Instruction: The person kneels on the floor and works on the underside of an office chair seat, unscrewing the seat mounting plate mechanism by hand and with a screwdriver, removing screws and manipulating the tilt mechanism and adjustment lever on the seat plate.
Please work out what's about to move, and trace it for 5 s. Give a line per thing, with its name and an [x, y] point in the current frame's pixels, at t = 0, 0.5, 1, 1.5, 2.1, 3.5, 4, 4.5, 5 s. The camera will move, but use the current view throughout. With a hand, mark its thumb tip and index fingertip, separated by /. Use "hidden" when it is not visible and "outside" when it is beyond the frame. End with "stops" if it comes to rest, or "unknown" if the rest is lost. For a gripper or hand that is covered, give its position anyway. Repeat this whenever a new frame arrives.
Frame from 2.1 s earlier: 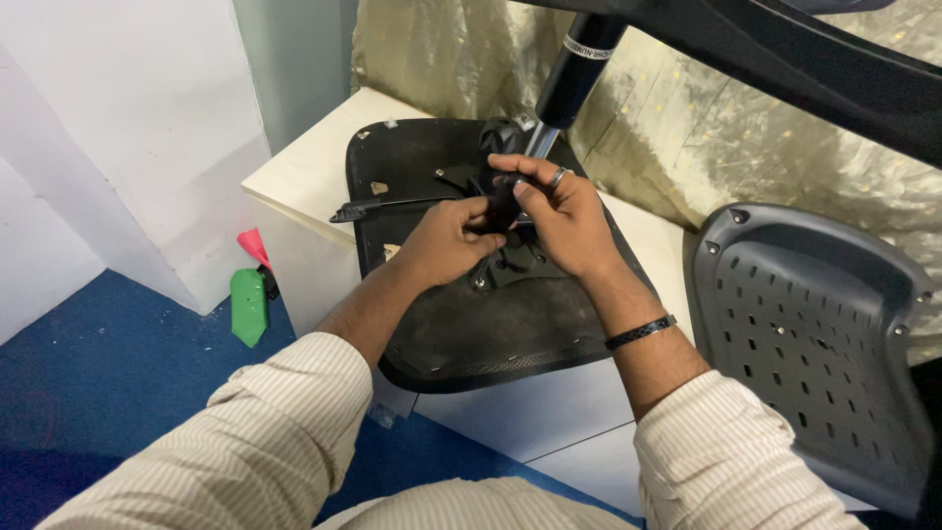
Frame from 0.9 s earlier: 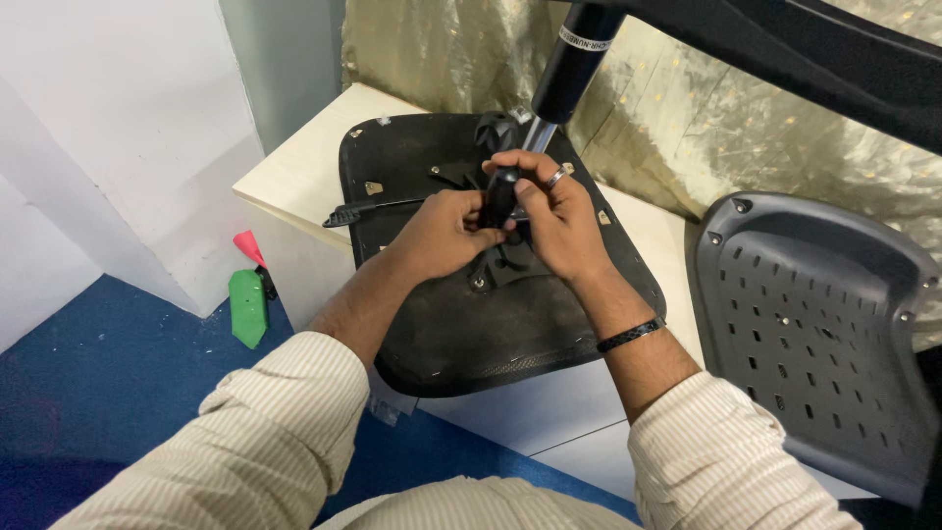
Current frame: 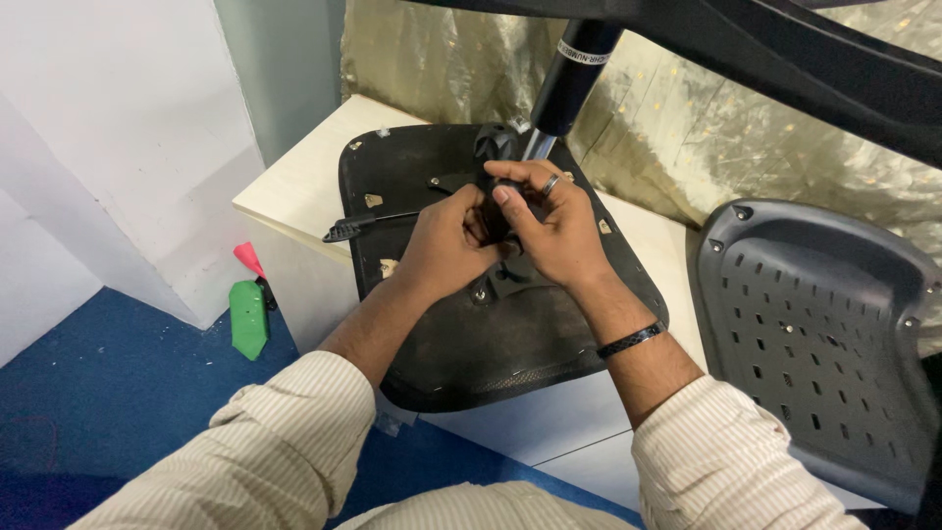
black-handled screwdriver: [493, 215] [505, 218] [498, 219] [498, 220] [498, 222] [487, 229] [491, 229] [491, 236] [484, 236]
left hand: [509, 248]/[483, 223] [506, 252]/[487, 232] [517, 250]/[494, 221] [516, 244]/[497, 209] [518, 260]/[508, 220] [512, 262]/[492, 242] [507, 255]/[507, 240] [507, 264]/[507, 236] [512, 268]/[497, 240]
right hand: [500, 196]/[490, 172] [513, 193]/[506, 178] [504, 193]/[496, 179] [502, 198]/[493, 178] [512, 200]/[501, 178] [503, 249]/[500, 240] [510, 226]/[499, 213] [496, 226]/[495, 213] [491, 235]/[496, 230]

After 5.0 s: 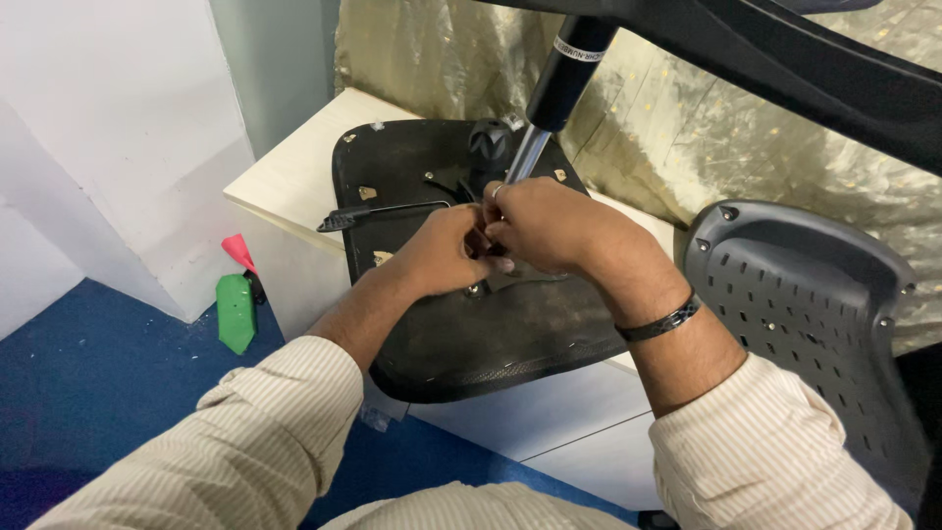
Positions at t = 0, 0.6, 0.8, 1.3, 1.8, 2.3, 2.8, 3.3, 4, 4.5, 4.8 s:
black-handled screwdriver: [484, 236] [488, 240] [489, 238] [493, 237] [498, 243] [493, 226] [501, 224] [502, 222] [502, 221] [508, 221] [506, 231]
left hand: [511, 267]/[496, 240] [509, 274]/[499, 249] [514, 277]/[499, 247] [507, 275]/[489, 256] [510, 279]/[504, 259] [510, 268]/[507, 252] [503, 263]/[491, 245] [506, 256]/[495, 229] [510, 258]/[503, 232] [505, 255]/[495, 231] [520, 267]/[516, 224]
right hand: [492, 234]/[496, 229] [499, 253]/[493, 233] [484, 269]/[479, 227] [514, 263]/[500, 237] [520, 264]/[512, 247] [497, 232]/[484, 195] [513, 219]/[501, 195] [519, 206]/[497, 186] [508, 212]/[502, 180] [521, 211]/[506, 186] [518, 211]/[505, 203]

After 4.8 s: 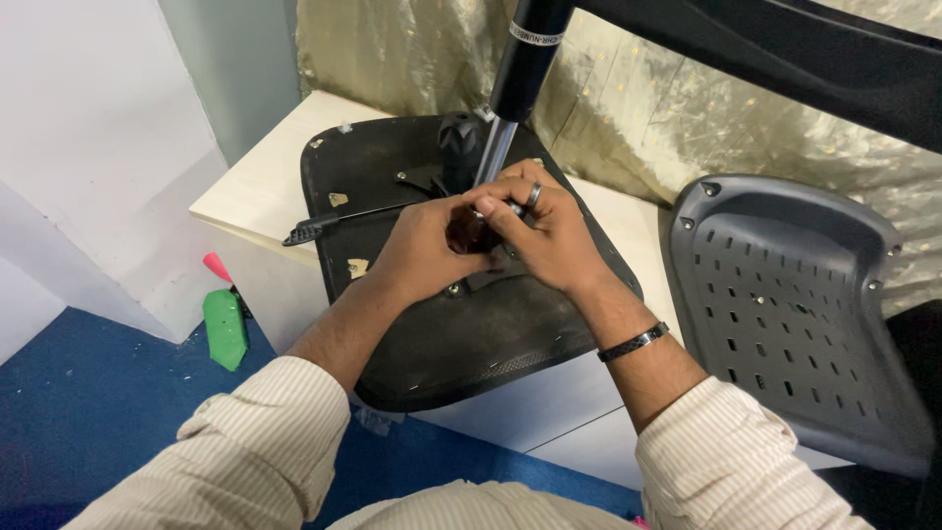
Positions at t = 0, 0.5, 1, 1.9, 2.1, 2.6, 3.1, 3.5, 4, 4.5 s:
black-handled screwdriver: [474, 227] [480, 221] [481, 215] [421, 203] [414, 245] [416, 252] stops
left hand: [492, 262]/[486, 217] [492, 257]/[477, 224] [489, 255]/[466, 234] [437, 220]/[427, 235] [425, 252]/[413, 278] [426, 262]/[413, 284] [426, 264]/[414, 285] stops
right hand: [483, 205]/[468, 197] [480, 205]/[487, 183] [479, 200]/[471, 170] [488, 229]/[487, 220] [464, 288]/[481, 284] [456, 287]/[454, 281] [462, 287]/[464, 281] [463, 289]/[467, 282] [446, 296]/[480, 276] [457, 293]/[478, 291]

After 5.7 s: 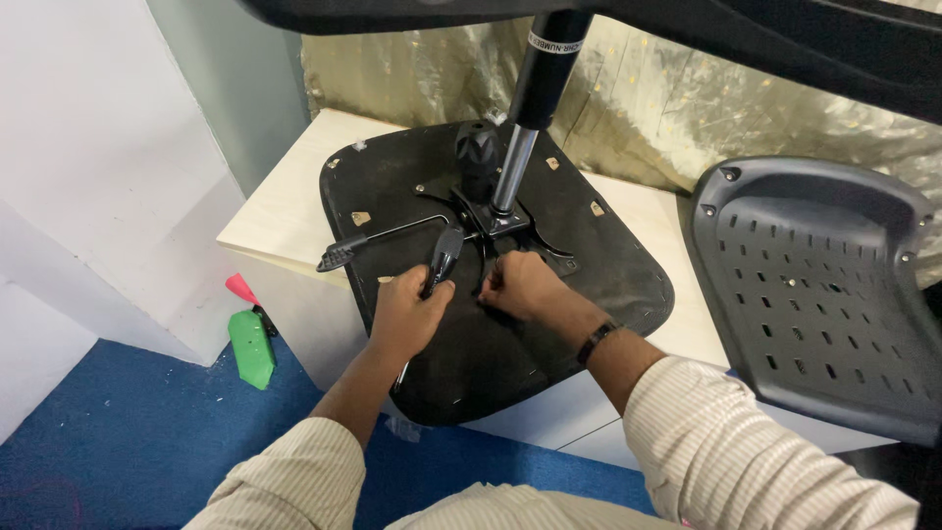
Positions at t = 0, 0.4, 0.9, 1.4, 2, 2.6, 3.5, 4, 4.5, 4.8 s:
black-handled screwdriver: [440, 265] [459, 242] [500, 249] [455, 241] [443, 242] [497, 219] [462, 217] [462, 228] stops
left hand: [448, 284]/[435, 298] [479, 279]/[457, 277] [489, 274]/[482, 268] [468, 281]/[453, 278] [444, 260]/[446, 275] [480, 289]/[487, 282] [478, 287]/[479, 270] [488, 260]/[467, 240] [485, 257]/[461, 221] [489, 261]/[475, 240]
right hand: [483, 298]/[493, 292] [493, 304]/[500, 289] [502, 309]/[514, 293] [487, 305]/[500, 300] [492, 277]/[490, 280] [489, 207]/[500, 176] [450, 218]/[443, 180] [449, 219]/[450, 195] [448, 234]/[434, 204] [464, 234]/[444, 199]

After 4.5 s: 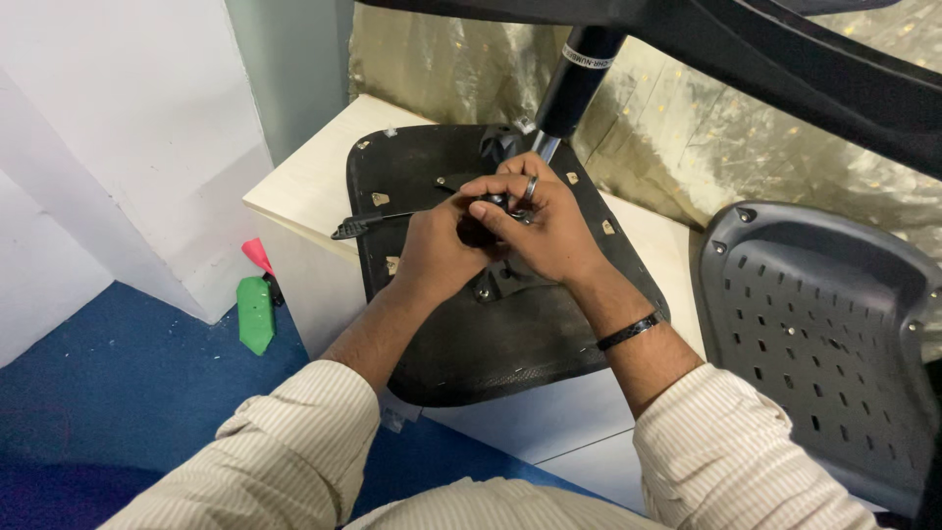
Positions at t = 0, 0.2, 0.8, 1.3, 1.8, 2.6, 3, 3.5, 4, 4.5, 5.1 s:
black-handled screwdriver: [483, 224] [488, 219] [519, 234] [525, 239] [519, 248] [524, 253] [517, 247] [519, 255] [521, 262] [523, 265] [497, 269]
left hand: [505, 245]/[489, 208] [509, 249]/[499, 228] [520, 260]/[507, 241] [533, 273]/[518, 246] [527, 275]/[534, 241] [528, 280]/[528, 265] [525, 285]/[507, 257] [512, 282]/[511, 262] [515, 292]/[513, 276] [520, 290]/[526, 280] [504, 305]/[513, 277]
right hand: [477, 215]/[469, 186] [492, 216]/[480, 181] [527, 222]/[508, 198] [535, 230]/[533, 199] [532, 235]/[527, 215] [535, 249]/[543, 242] [514, 257]/[537, 237] [509, 273]/[513, 250] [522, 285]/[518, 258] [528, 283]/[532, 253] [508, 256]/[513, 254]

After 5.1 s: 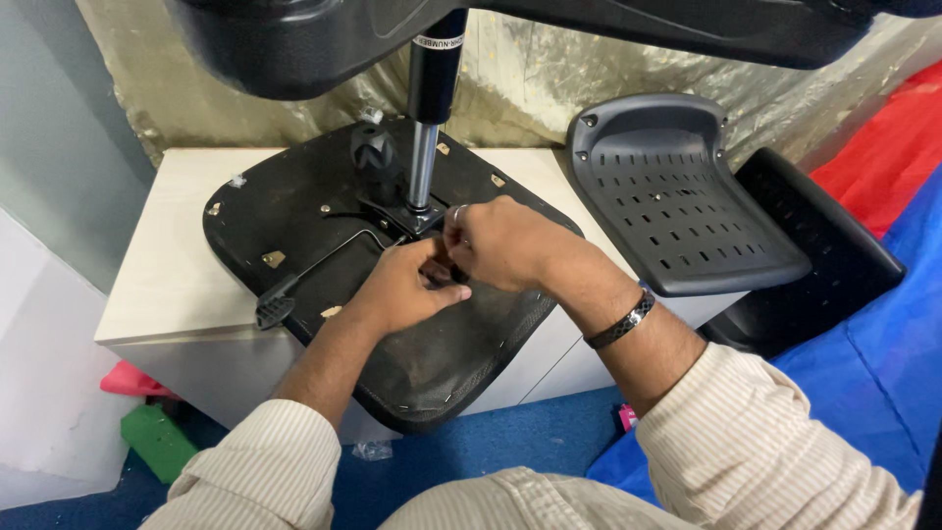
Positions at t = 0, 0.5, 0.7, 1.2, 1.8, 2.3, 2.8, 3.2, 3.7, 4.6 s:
black-handled screwdriver: [443, 265] [439, 262] [432, 270] [457, 289] [459, 292] [453, 303] [458, 301] [452, 303] [450, 292] [453, 287]
left hand: [463, 294]/[455, 263] [446, 291]/[434, 286] [444, 293]/[441, 281] [455, 273]/[480, 296] [438, 282]/[492, 303] [440, 286]/[455, 283] [443, 288]/[466, 278] [437, 279]/[477, 280] [432, 279]/[482, 293] [441, 277]/[469, 262]
right hand: [454, 250]/[455, 244] [409, 280]/[430, 259] [419, 268]/[455, 265] [474, 288]/[461, 274] [456, 291]/[468, 263] [451, 288]/[478, 276] [431, 287]/[460, 269] [453, 310]/[451, 279] [455, 297]/[451, 263] [439, 303]/[446, 268]

